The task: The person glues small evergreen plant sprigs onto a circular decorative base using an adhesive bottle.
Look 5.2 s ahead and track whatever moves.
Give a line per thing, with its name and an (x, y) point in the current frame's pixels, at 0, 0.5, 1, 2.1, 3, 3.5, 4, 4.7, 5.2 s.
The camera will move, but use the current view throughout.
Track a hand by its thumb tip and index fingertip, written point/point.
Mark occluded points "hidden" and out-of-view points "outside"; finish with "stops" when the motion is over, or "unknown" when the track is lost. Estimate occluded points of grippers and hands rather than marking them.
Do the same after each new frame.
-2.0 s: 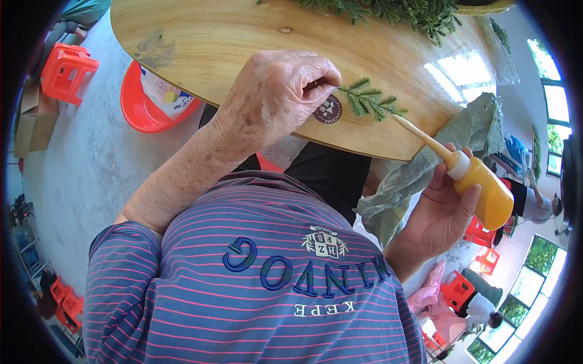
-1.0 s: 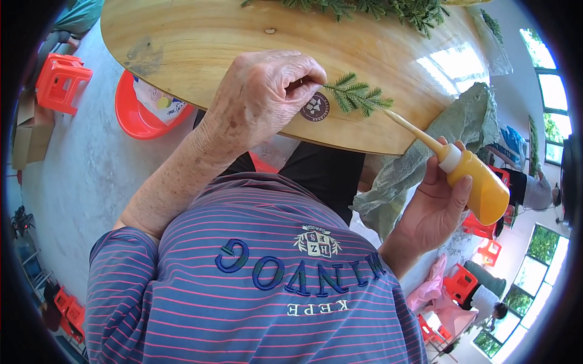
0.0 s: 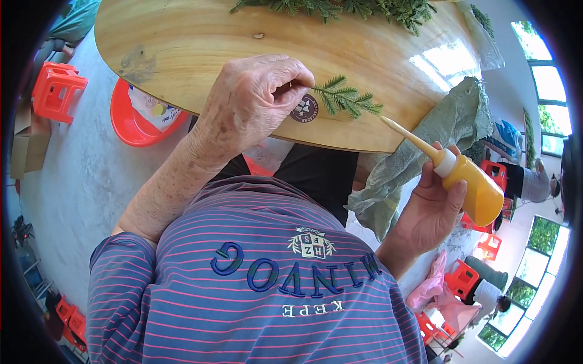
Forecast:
yellow glue bottle with long nozzle: (466, 184) (476, 193) (469, 188) hidden (483, 243) (483, 243) (485, 230) (489, 222) (484, 213)
small green evergreen sprig: (345, 97) (349, 102) hidden (342, 99) (448, 187) hidden hidden hidden hidden
small green evergreen sprig: hidden hidden hidden hidden hidden hidden hidden (422, 42) (426, 89)
right hand: (463, 186)/(465, 159) (474, 197)/(474, 167) (465, 190)/(468, 163) unknown

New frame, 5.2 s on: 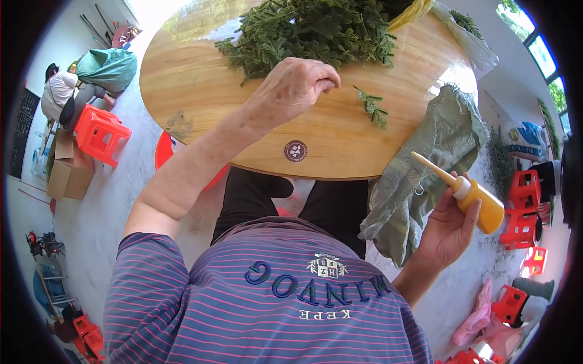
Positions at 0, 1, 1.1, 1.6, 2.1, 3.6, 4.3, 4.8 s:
yellow glue bottle with long nozzle: (476, 202) hidden hidden (432, 159) (399, 145) (383, 141) (386, 143) hidden
small green evergreen sprig: (372, 107) (318, 123) (314, 123) (301, 124) (294, 124) stops
left hand: (330, 83)/(333, 80) (287, 123)/(288, 116) (284, 125)/(285, 118) (276, 130)/(274, 125) stops

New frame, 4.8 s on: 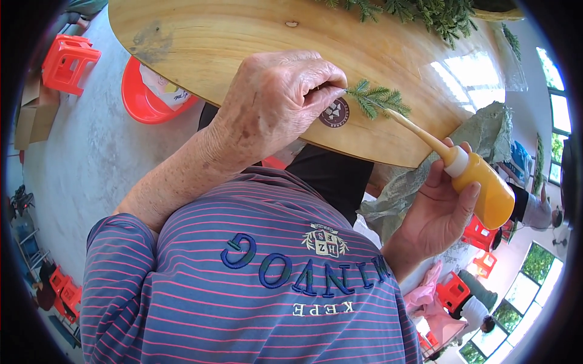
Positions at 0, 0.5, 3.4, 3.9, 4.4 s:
small green evergreen sprig: (376, 98) (378, 101) (387, 108) (391, 108) hidden
left hand: (335, 90)/(335, 81) (334, 89)/(336, 82) (340, 95)/(345, 89) (347, 97)/(346, 88) unknown

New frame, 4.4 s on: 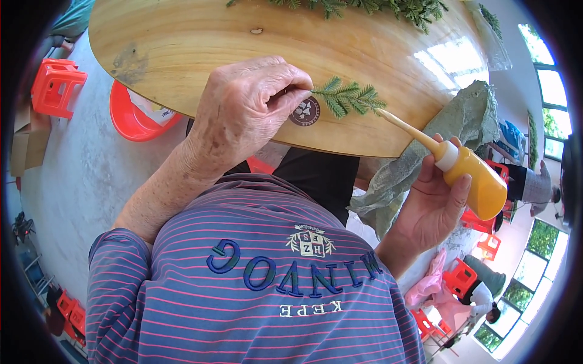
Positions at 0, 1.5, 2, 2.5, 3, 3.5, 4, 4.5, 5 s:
yellow glue bottle with long nozzle: (468, 177) (482, 251) (485, 237) (484, 219) (482, 216) (479, 208) (479, 202) (478, 197) (472, 192)
small green evergreen sprig: hidden hidden hidden hidden outside outside outside outside (293, 81)
slender branched evergreen sprig: hidden hidden hidden hidden hidden hidden hidden (354, 35) (334, 30)
right hand: (468, 180)/(466, 151) (485, 251)/(487, 239) (485, 240)/(487, 216) (487, 225)/(484, 193) (483, 221)/(481, 190) (481, 212)/(478, 183) unknown

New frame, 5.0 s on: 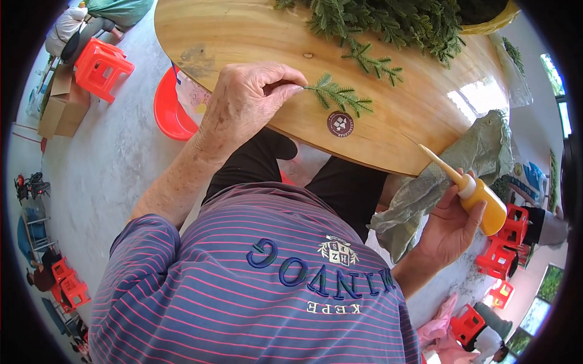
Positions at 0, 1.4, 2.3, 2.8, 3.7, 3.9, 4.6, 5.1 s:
yellow glue bottle with long nozzle: (480, 202) (480, 195) (480, 200) (480, 202) (477, 200) (479, 201) (466, 188) (462, 187)
small green evergreen sprig: (339, 95) (373, 124) (384, 118) (384, 121) (377, 121) (377, 120) (371, 119) (371, 118)
left hand: (296, 87)/(297, 79) (336, 107)/(340, 102) (350, 106)/(351, 101) (348, 113)/(353, 107) (347, 113)/(350, 106) stops

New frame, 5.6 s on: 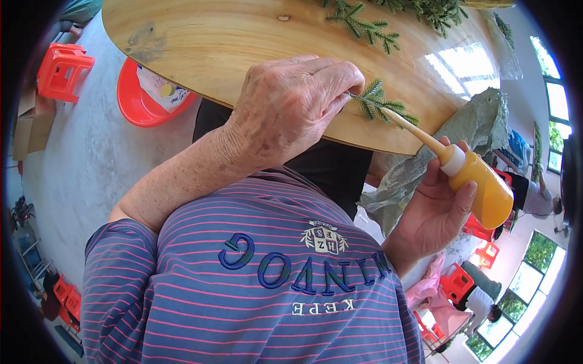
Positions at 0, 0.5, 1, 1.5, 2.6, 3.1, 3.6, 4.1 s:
yellow glue bottle with long nozzle: (474, 184) (475, 187) (474, 187) (477, 189) (479, 198) (480, 199) (481, 202) hidden
small green evergreen sprig: (382, 103) (383, 105) (383, 105) (384, 106) (390, 110) stops
left hand: (342, 93)/(350, 88) (343, 94)/(352, 89) (343, 95)/(352, 91) (343, 95)/(352, 91) (349, 96)/(355, 94) stops
right hand: (475, 187)/(474, 156) (476, 190)/(474, 159) (476, 190)/(474, 159) (478, 192)/(476, 160) (479, 198)/(478, 168) (480, 200)/(479, 170) (481, 205)/(482, 175) unknown

